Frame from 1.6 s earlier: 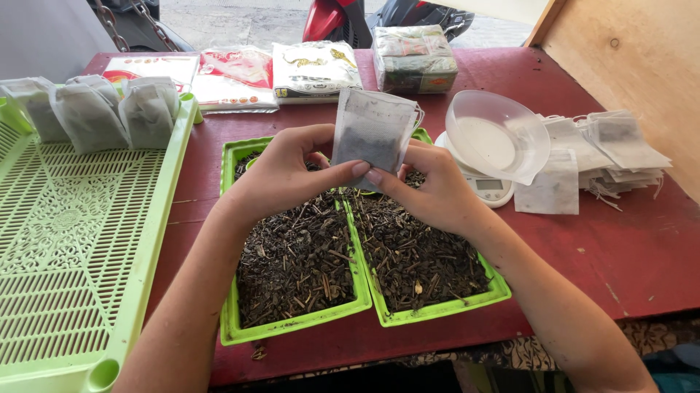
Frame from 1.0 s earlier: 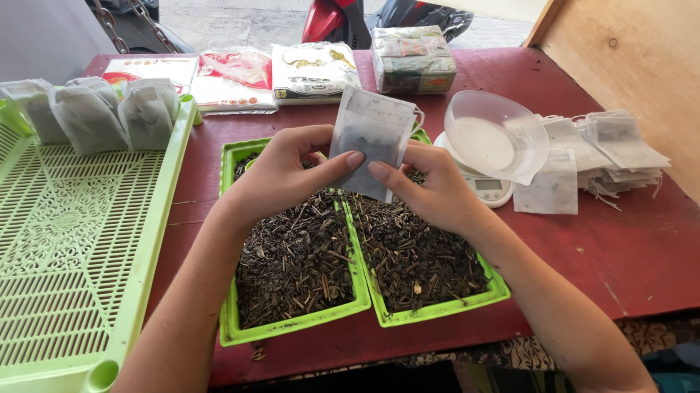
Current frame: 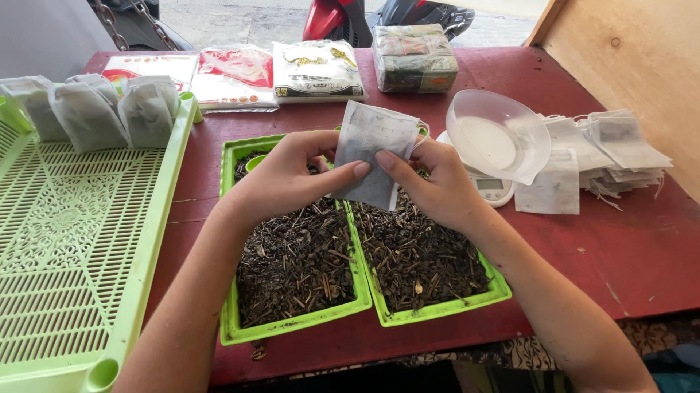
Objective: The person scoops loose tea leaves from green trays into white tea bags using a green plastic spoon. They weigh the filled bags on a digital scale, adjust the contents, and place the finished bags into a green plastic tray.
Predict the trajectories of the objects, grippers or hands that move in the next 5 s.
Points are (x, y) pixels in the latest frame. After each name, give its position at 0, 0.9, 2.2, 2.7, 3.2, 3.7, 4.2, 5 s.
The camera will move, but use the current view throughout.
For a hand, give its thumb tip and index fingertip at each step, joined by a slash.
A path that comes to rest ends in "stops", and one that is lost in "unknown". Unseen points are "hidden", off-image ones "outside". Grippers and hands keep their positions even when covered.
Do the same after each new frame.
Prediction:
filled white tea bag: (373, 153) (367, 157) (352, 172) (343, 169) (350, 169) (348, 176) (344, 177) (334, 168)
left hand: (366, 174)/(364, 172) (366, 160)/(359, 158) (359, 153)/(358, 142) (356, 149)/(339, 139) (359, 149)/(350, 139) (371, 168)/(369, 145) (364, 154)/(365, 145) (351, 141)/(349, 135)
right hand: (382, 154)/(377, 163) (372, 168)/(373, 178) (363, 198)/(381, 198) (365, 176)/(372, 177) (380, 156)/(376, 159) (379, 158)/(371, 172) (384, 151)/(371, 163) (427, 126)/(417, 155)

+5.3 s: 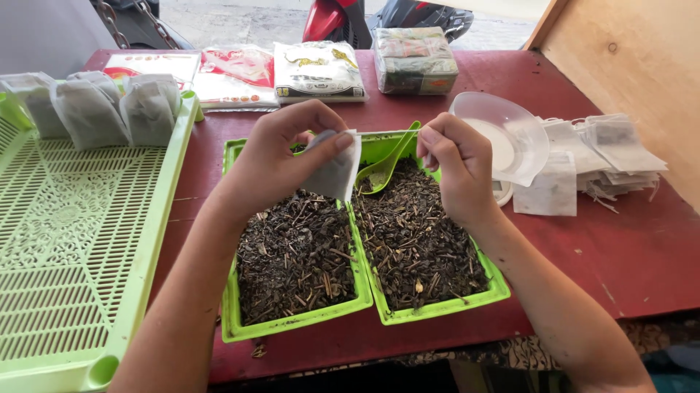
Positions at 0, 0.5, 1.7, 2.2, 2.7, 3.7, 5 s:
filled white tea bag: (334, 165) (337, 170) (362, 165) (399, 145) (448, 115) (473, 120) (503, 109)
left hand: (348, 140)/(346, 136) (349, 138)/(344, 133) (364, 134)/(359, 131) (409, 116)/(402, 113) (465, 83)/(455, 85) (485, 85)/(478, 85) (516, 68)/(505, 74)
right hand: (427, 126)/(419, 156) (402, 136)/(391, 149) (467, 148)/(465, 148) (468, 150)/(470, 134) (478, 166)/(492, 176) (531, 213)/(532, 193) (534, 207)/(534, 214)

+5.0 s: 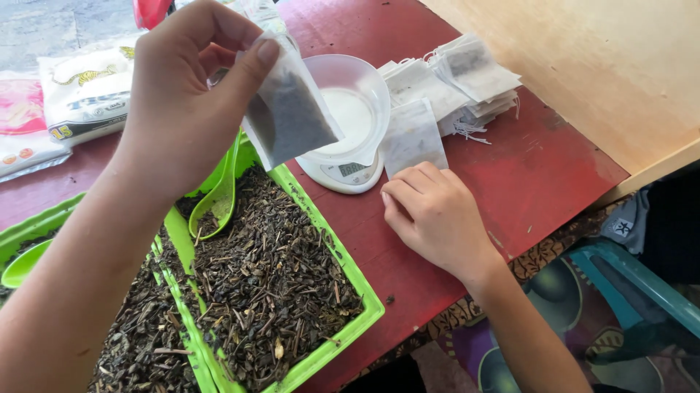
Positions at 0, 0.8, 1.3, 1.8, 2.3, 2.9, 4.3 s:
filled white tea bag: (284, 104) (292, 115) (294, 118) (296, 119) (298, 40) (318, 63) (314, 80)
left hand: (273, 44)/(261, 56) (285, 60)/(270, 69) (288, 64)/(273, 71) (297, 62)/(280, 71) outside (289, 40)/(293, 33) (282, 53)/(277, 59)
right hand: (390, 192)/(392, 200) (392, 185)/(394, 196) (393, 184)/(387, 179) (393, 174)/(382, 162) (312, 42)/(308, 20) (330, 60)/(332, 47) (333, 53)/(332, 45)

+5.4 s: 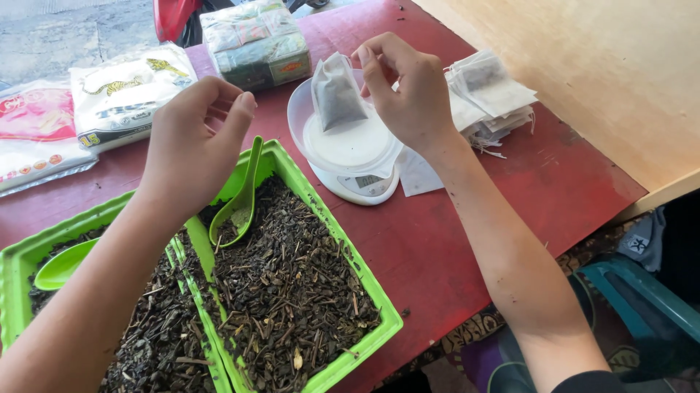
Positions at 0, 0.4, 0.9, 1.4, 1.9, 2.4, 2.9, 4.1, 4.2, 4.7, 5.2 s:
filled white tea bag: (338, 93) (338, 93) (338, 93) (338, 93) (336, 92) (340, 96) (340, 94) (220, 214) (207, 226) (131, 236) (67, 271)
left hand: (249, 99)/(246, 115) (245, 94)/(243, 111) (247, 98)/(247, 110) (282, 83)/(284, 84) (318, 69)/(308, 72) (318, 80)/(322, 67) (318, 72)/(324, 56) (184, 166)/(193, 155) (161, 177)/(183, 170) (98, 203)/(94, 177) (62, 233)/(63, 206)
right hand: (363, 52)/(358, 66) (361, 53)/(356, 72) (354, 74)/(358, 76) (352, 90)/(353, 86) (347, 105)/(344, 79) (357, 95)/(348, 69) (357, 89)/(336, 58) (236, 163)/(229, 166) (220, 171)/(211, 171) (134, 161)/(135, 170) (94, 188)/(88, 191)

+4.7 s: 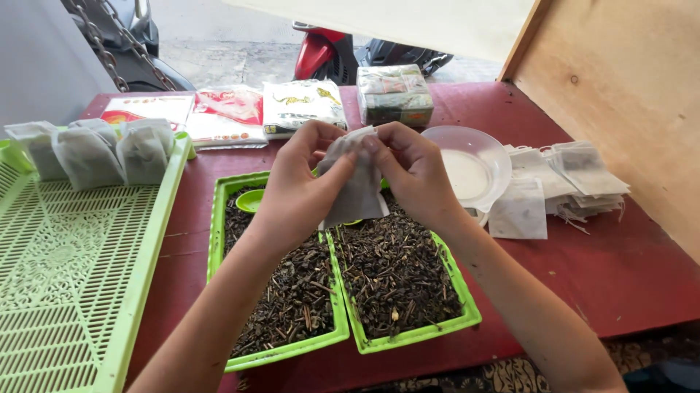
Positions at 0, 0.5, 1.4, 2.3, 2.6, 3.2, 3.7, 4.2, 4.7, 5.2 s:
filled white tea bag: (353, 178) (310, 187) (334, 169) (329, 168) (330, 165) (327, 154) (330, 152) (326, 160) (328, 167) (332, 179)
left hand: (354, 153)/(348, 141) (317, 165)/(322, 152) (334, 186)/(327, 180) (327, 186)/(323, 182) (333, 188)/(327, 188) (330, 190)/(326, 203) (330, 185)/(327, 193) (328, 175)/(321, 181) (329, 180)/(320, 180) (335, 191)/(324, 190)
right hand: (370, 139)/(363, 144) (343, 147)/(334, 149) (343, 173)/(342, 168) (336, 195)/(337, 195) (336, 186)/(337, 190) (343, 176)/(344, 198) (346, 172)/(345, 198) (338, 184)/(343, 207) (334, 193)/(341, 211) (337, 176)/(338, 193)

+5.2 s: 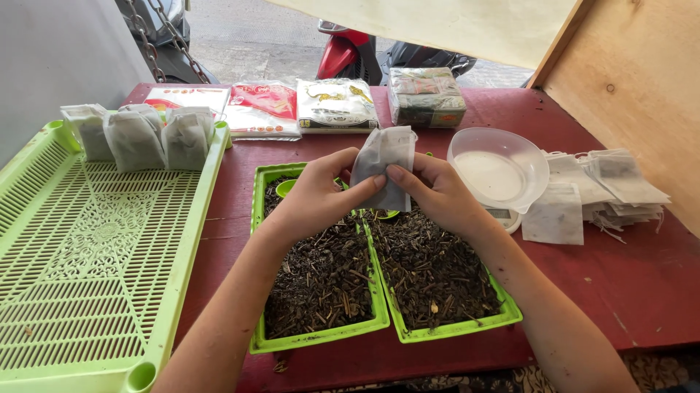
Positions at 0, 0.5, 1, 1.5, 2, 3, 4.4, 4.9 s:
filled white tea bag: (383, 168) (380, 174) (379, 170) (346, 190) (153, 181) (72, 130) (76, 139) (76, 139)
left hand: (385, 180)/(371, 180) (378, 172)/(369, 171) (381, 172)/(371, 166) (335, 193)/(328, 181) (142, 176)/(142, 166) (51, 140)/(52, 132) (170, 97)/(168, 89) (306, 92)/(308, 83)
right hand: (387, 166)/(385, 184) (385, 173)/(385, 189) (383, 183)/(379, 171) (371, 215)/(356, 193) (172, 189)/(176, 181) (52, 155)/(71, 138) (173, 144)/(155, 140) (330, 154)/(318, 137)

